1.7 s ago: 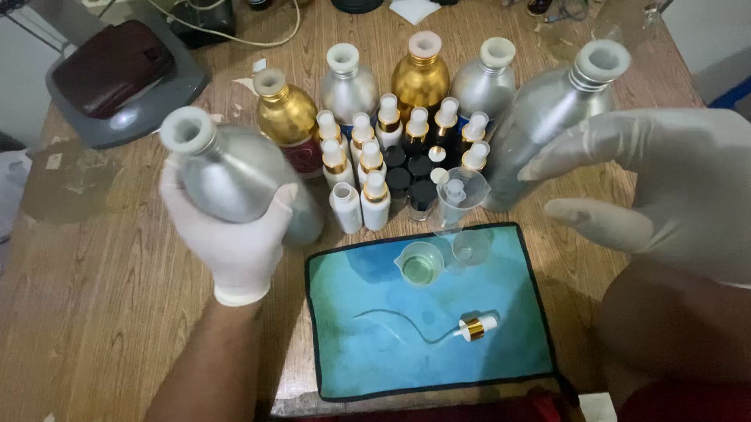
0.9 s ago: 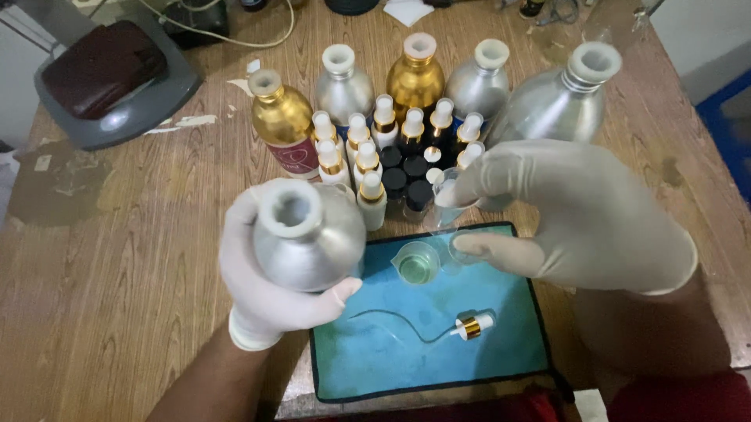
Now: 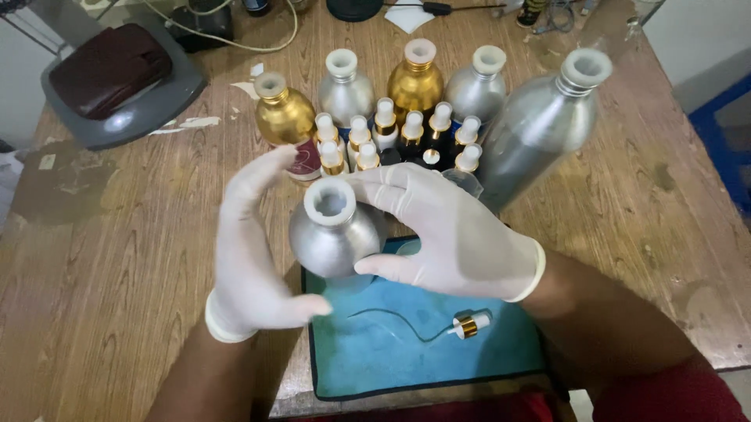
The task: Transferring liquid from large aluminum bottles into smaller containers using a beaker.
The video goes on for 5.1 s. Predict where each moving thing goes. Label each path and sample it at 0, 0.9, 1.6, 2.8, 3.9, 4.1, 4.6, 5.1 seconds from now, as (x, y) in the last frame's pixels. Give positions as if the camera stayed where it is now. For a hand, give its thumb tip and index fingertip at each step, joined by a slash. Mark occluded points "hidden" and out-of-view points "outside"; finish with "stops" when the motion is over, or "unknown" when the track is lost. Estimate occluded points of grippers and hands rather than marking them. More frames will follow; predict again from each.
large aluminum bottle: (338, 240) (338, 235) (340, 228) (347, 237) (346, 189) (346, 189) (346, 189) (342, 236)
white plastic bottle cap: (330, 200) (322, 205) (329, 199) (333, 208) (390, 252) (432, 269) (523, 256) hidden
left hand: (340, 301)/(284, 162) (303, 226)/(336, 183) (350, 244)/(321, 146) (297, 230)/(351, 174) (365, 271)/(401, 217) (400, 290)/(433, 236) (337, 287)/(283, 174) (354, 301)/(308, 185)
right hand: (364, 274)/(336, 187) (364, 273)/(347, 192) (363, 271)/(341, 181) (369, 273)/(348, 187) (404, 280)/(385, 163) (437, 285)/(409, 252) (513, 274)/(519, 277) (474, 269)/(476, 243)

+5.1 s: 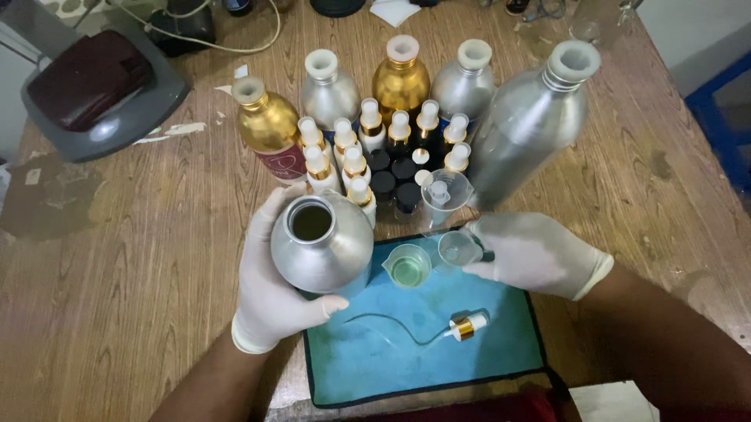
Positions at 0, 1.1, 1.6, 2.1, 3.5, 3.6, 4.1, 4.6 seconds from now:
large aluminum bottle: (324, 246) (326, 247) (324, 246) (323, 251) (318, 262) (328, 265) (382, 267) (384, 264)
small clear measuring cup: (458, 249) (458, 249) (458, 250) (462, 248) (469, 245) (471, 246) (481, 247) (477, 250)
left hand: (343, 310)/(293, 191) (365, 308)/(286, 198) (365, 298)/(289, 200) (362, 300)/(282, 209) (349, 309)/(282, 210) (353, 308)/(293, 208) (373, 312)/(353, 203) (373, 307)/(377, 206)
right hand: (470, 268)/(472, 241) (455, 274)/(440, 243) (454, 273)/(442, 247) (458, 272)/(447, 244) (458, 269)/(455, 247) (457, 267)/(457, 247) (460, 273)/(456, 247) (455, 274)/(458, 245)

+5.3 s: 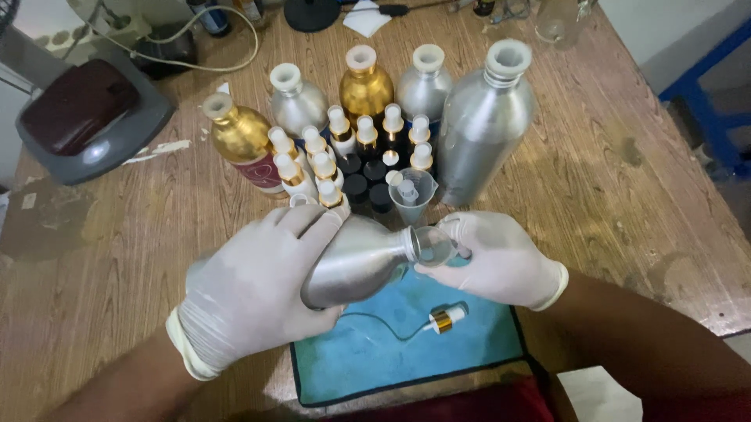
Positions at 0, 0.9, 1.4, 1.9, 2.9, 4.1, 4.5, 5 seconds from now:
large aluminum bottle: (323, 266) (320, 267) (317, 266) (319, 267) (319, 269) (307, 269) (305, 266) (301, 264)
small clear measuring cup: (433, 246) (440, 249) (437, 249) (441, 250) (440, 251) (404, 250) (398, 255) (397, 253)
left hand: (337, 309)/(345, 212) (337, 313)/(347, 210) (333, 311)/(348, 213) (337, 314)/(352, 214) (335, 311)/(352, 213) (338, 318)/(278, 218) (334, 318)/(279, 223) (328, 317)/(273, 221)
right hand: (420, 275)/(415, 248) (422, 274)/(425, 253) (419, 272)/(425, 251) (420, 271)/(432, 256) (421, 272)/(432, 251) (419, 265)/(408, 235) (419, 265)/(399, 235) (418, 268)/(402, 239)

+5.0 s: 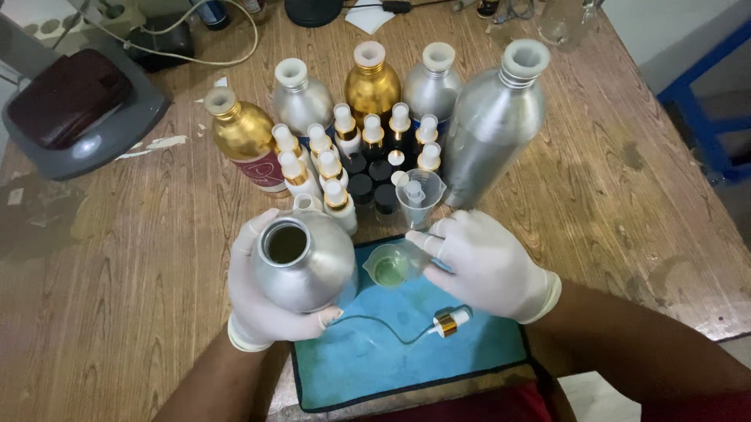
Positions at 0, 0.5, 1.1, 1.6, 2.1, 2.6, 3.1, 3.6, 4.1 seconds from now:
white plastic bottle cap: hidden hidden hidden hidden hidden (508, 272) (424, 203) (389, 212) (394, 208)
right hand: (423, 268)/(408, 238) (420, 269)/(417, 249) (426, 274)/(418, 248) (447, 271)/(446, 242) (450, 265)/(453, 245) (505, 292)/(498, 274) (407, 220)/(432, 193) (385, 232)/(397, 207) (399, 232)/(416, 208)

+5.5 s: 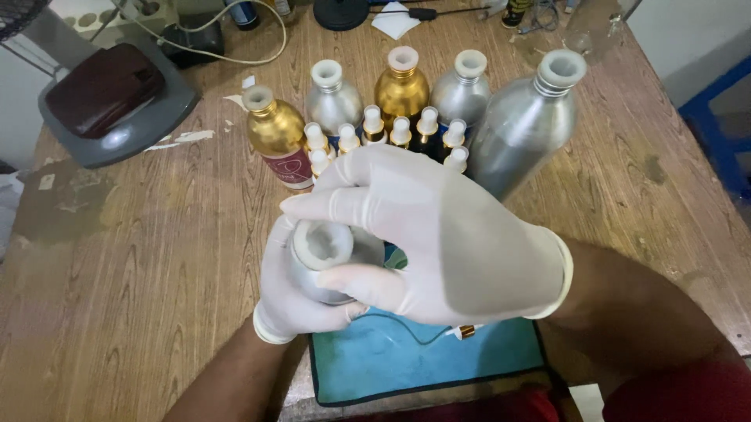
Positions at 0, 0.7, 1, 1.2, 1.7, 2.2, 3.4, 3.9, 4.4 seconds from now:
white plastic bottle cap: (323, 244) (325, 226) (327, 227) (322, 230) (325, 231) (326, 225) (324, 236) (328, 229) (324, 228)
left hand: (362, 308)/(340, 195) (361, 313)/(330, 209) (364, 312)/(332, 211) (360, 311)/(336, 212) (359, 310)/(339, 201) (361, 310)/(325, 210) (361, 311)/(358, 220) (359, 310)/(353, 195) (358, 309)/(357, 188)
right hand: (331, 281)/(298, 211) (328, 262)/(347, 230) (327, 276)/(304, 165) (341, 250)/(296, 215) (349, 238)/(354, 222) (320, 278)/(331, 191) (350, 240)/(294, 230) (335, 264)/(315, 224) (334, 257)/(297, 217)

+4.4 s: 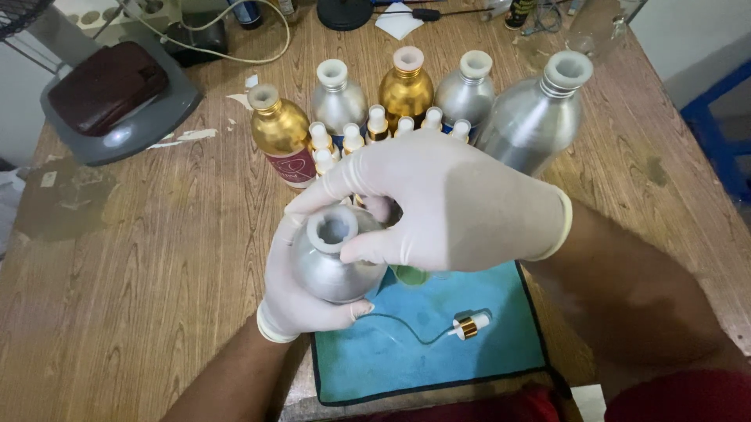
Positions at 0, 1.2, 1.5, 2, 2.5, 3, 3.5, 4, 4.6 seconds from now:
large aluminum bottle: (338, 261) (254, 176) (265, 173) (268, 172) (270, 177) (281, 175) stops
white plastic bottle cap: (332, 229) (193, 119) (223, 118) (225, 116) (227, 121) (237, 120) stops
large aluminum bottle: (532, 122) (532, 122) (541, 122) (536, 125) (560, 129) (582, 195) (626, 226) (596, 235) (593, 232)
left hand: (365, 309)/(363, 189) (299, 204)/(202, 149) (313, 202)/(224, 148) (311, 200)/(228, 148) (303, 209)/(209, 143) (294, 205)/(195, 100) (552, 197)/(657, 127) (584, 202)/(657, 172) (585, 186)/(631, 161)
right hand: (343, 258)/(305, 218) (512, 157)/(595, 70) (494, 168)/(570, 82) (489, 167)/(542, 108) (515, 167)/(581, 111) (550, 241)/(566, 170) (544, 269)/(575, 156) (526, 279)/(548, 174) (524, 266)/(557, 161)

